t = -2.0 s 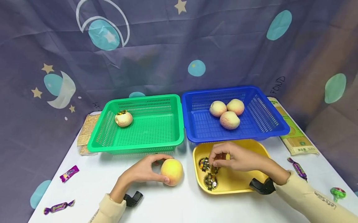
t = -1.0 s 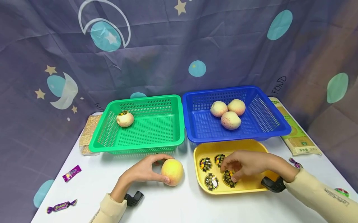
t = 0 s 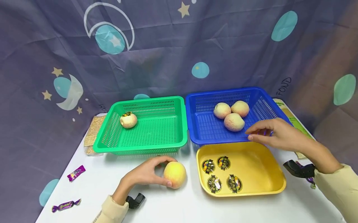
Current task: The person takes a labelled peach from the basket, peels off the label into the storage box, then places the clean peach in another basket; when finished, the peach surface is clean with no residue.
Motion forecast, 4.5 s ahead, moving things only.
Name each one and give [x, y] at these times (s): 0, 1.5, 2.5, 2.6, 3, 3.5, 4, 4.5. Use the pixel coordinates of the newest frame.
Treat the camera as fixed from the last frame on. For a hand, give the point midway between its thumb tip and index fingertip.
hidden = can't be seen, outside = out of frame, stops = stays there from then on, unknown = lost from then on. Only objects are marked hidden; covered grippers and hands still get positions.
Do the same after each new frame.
yellow peach: [175, 175] [190, 141] [221, 111] [220, 112] [222, 116] [223, 116] [223, 121] [220, 123]
left hand: [180, 175] [192, 141] [227, 111] [226, 111] [228, 114] [229, 115] [227, 120] [227, 119]
right hand: [253, 138] [278, 119] stops

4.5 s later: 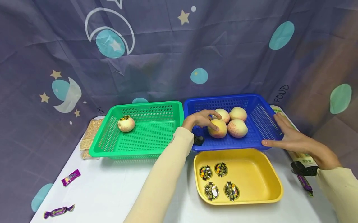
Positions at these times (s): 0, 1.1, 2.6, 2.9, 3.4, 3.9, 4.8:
left hand: [225, 124] [226, 120] [109, 138] [107, 140] stops

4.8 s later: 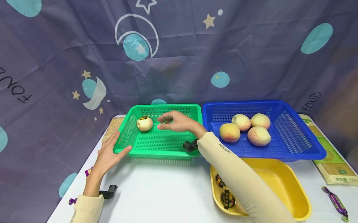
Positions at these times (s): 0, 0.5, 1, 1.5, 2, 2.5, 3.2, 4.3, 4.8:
right hand: [162, 125] [158, 123] [156, 123] [154, 123] [152, 119] [152, 119] [146, 123] stops

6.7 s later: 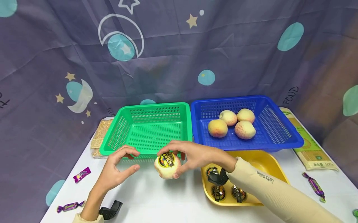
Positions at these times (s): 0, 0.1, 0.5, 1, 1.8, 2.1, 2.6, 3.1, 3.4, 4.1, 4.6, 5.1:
pale cream and pink peach: [167, 166] [169, 170] [174, 178] [177, 179] [178, 180] [179, 181] [179, 178] [178, 178] stops
round black and gold label: [167, 160] [168, 164] [172, 173] [174, 175] [173, 176] [176, 177] [178, 176] [178, 176] [178, 175] [178, 176] [178, 175] [184, 169]
left hand: [143, 162] [145, 164] [152, 169] [165, 176] [177, 181] [182, 181] [183, 178] [183, 178] stops
right hand: [170, 168] [171, 172] [176, 181] [179, 182] [182, 179] [183, 179] [184, 172] [184, 171] [184, 171] [184, 172] [183, 172] [187, 166]

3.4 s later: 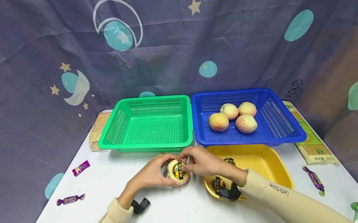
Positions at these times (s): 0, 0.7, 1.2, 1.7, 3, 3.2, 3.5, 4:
round black and gold label: [178, 170] [178, 171] [179, 170] [185, 164] [245, 168] [247, 170] [248, 168] [247, 166]
right hand: [184, 166] [185, 167] [183, 167] [188, 162] [249, 167] stops

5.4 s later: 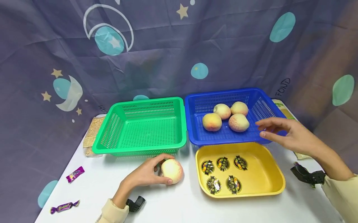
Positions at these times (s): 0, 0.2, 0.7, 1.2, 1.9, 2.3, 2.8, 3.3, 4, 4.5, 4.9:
pale cream and pink peach: [172, 172] [172, 172] [176, 172] [188, 155] [215, 122] [224, 108] [226, 113] [228, 117] [226, 118] [225, 118] [224, 122]
left hand: [178, 171] [179, 171] [181, 172] [194, 154] [220, 120] [230, 106] [234, 111] [236, 115] [235, 118] [234, 118] [232, 120]
right hand: [263, 132] [273, 119] stops

